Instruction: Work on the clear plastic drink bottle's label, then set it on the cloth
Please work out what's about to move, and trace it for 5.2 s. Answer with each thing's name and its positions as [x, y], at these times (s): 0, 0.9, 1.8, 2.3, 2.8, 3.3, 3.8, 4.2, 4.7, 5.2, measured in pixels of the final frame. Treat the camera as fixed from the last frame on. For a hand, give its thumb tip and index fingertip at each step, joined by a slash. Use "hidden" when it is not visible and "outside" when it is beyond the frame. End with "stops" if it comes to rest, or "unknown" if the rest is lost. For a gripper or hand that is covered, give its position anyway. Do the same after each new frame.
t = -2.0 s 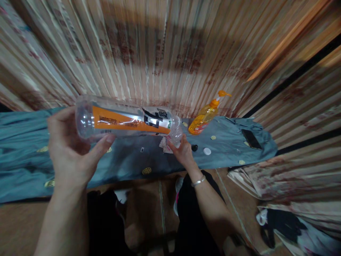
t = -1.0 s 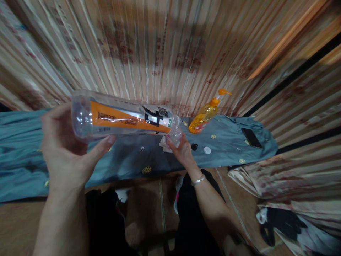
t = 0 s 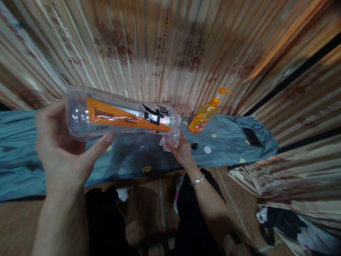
small clear bottle with pink label: [174, 139] [176, 132] [176, 134] stops
left hand: [121, 142]/[74, 99] [116, 140]/[83, 110] [116, 137]/[79, 104] [113, 134]/[82, 104] [114, 135]/[79, 101] [114, 136]/[80, 99] [115, 135]/[78, 95] [116, 136]/[77, 93] [116, 134]/[80, 93] [116, 133]/[79, 91]

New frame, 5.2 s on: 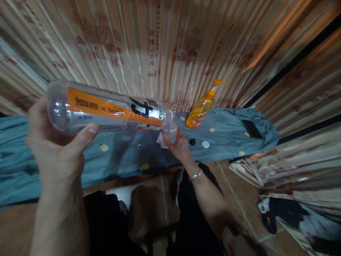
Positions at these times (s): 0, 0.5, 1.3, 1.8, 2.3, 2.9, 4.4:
left hand: [103, 133]/[58, 91] [105, 132]/[64, 91] [106, 133]/[65, 91] [108, 132]/[61, 91] [112, 133]/[56, 86] [112, 132]/[64, 86] [107, 133]/[51, 87]

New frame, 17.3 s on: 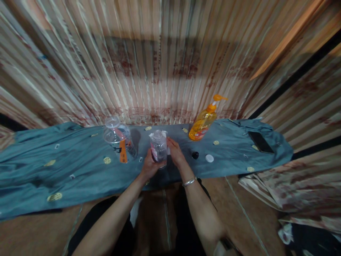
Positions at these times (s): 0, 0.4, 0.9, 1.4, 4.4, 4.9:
white paper tissue: [167, 144] [161, 132] [170, 144] [171, 155] stops
black bottle cap: [195, 155] [195, 155] [195, 155] hidden [156, 142] hidden
right hand: [164, 138]/[159, 138] [166, 147]/[164, 135] [171, 146]/[166, 141] [181, 150]/[181, 140] [155, 146]/[153, 139] [152, 144]/[153, 137]

